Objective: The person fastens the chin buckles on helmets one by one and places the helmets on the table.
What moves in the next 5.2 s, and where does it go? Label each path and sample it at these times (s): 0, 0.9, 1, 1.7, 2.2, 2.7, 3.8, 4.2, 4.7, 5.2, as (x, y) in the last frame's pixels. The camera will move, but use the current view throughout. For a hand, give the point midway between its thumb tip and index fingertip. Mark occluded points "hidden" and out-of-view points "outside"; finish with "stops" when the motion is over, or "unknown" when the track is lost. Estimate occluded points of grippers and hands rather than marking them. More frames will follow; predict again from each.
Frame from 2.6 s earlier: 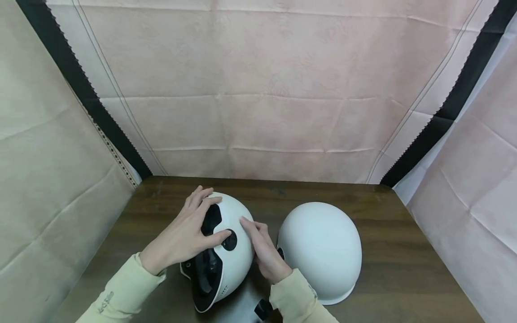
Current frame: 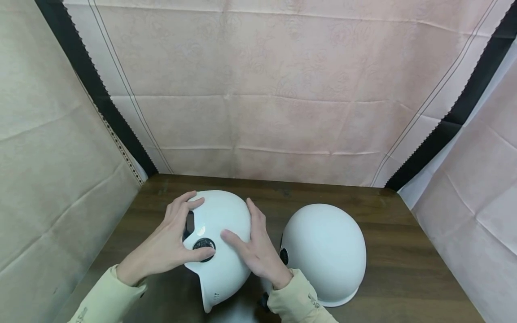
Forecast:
white helmet with chin strap: (218, 246) (216, 247) (215, 247) (214, 246) (215, 244) (212, 244) (202, 246) (201, 245) (196, 245) (190, 247)
left hand: (206, 223) (207, 225) (207, 226) (207, 224) (209, 226) (206, 225) (202, 222) (204, 220) (206, 221) (195, 219)
right hand: (237, 213) (231, 213) (230, 213) (233, 212) (239, 215) (237, 214) (238, 222) (235, 221) (230, 223) (220, 225)

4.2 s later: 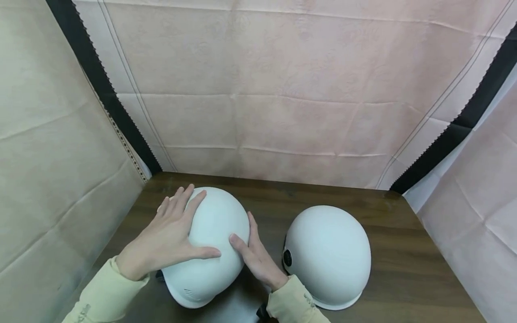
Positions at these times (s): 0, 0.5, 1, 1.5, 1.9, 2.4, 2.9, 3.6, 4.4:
white helmet with chin strap: (205, 245) (200, 245) (195, 247) (189, 247) (196, 247) (198, 249) (206, 247) (211, 248) (215, 247)
left hand: (209, 220) (211, 221) (199, 219) (189, 218) (192, 220) (190, 222) (197, 222) stops
right hand: (240, 221) (234, 223) (224, 225) (215, 225) (215, 225) (212, 225) (216, 226) (217, 228) (223, 229)

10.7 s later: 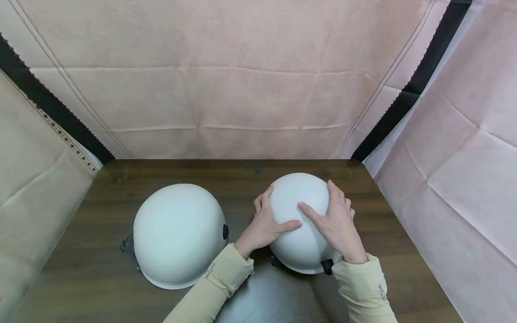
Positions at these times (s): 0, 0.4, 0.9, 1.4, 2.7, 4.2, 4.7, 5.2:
right hand: (313, 192) (311, 193) (311, 194) (306, 196) (310, 201) (311, 202) (310, 203) (318, 202)

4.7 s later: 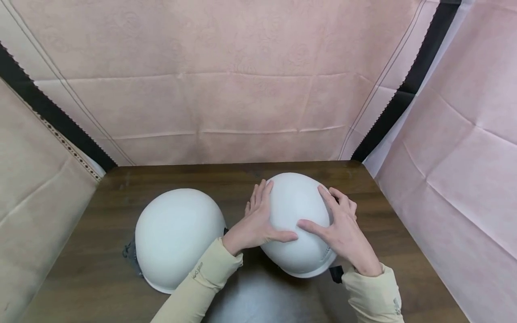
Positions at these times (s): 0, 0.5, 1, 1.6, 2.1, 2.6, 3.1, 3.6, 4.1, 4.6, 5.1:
white helmet with chin strap: (297, 224) (298, 225) (298, 226) (302, 227) (301, 227) (299, 229) (298, 228) (286, 228) (286, 228) (298, 228) (303, 232)
left hand: (283, 203) (286, 204) (292, 202) (292, 205) (300, 205) (297, 206) (293, 208) (280, 203) (278, 204) (272, 207) (272, 226)
right hand: (309, 204) (317, 202) (311, 204) (318, 194) (320, 193) (314, 198) (303, 203) (317, 204) (318, 219) (318, 221) (328, 217)

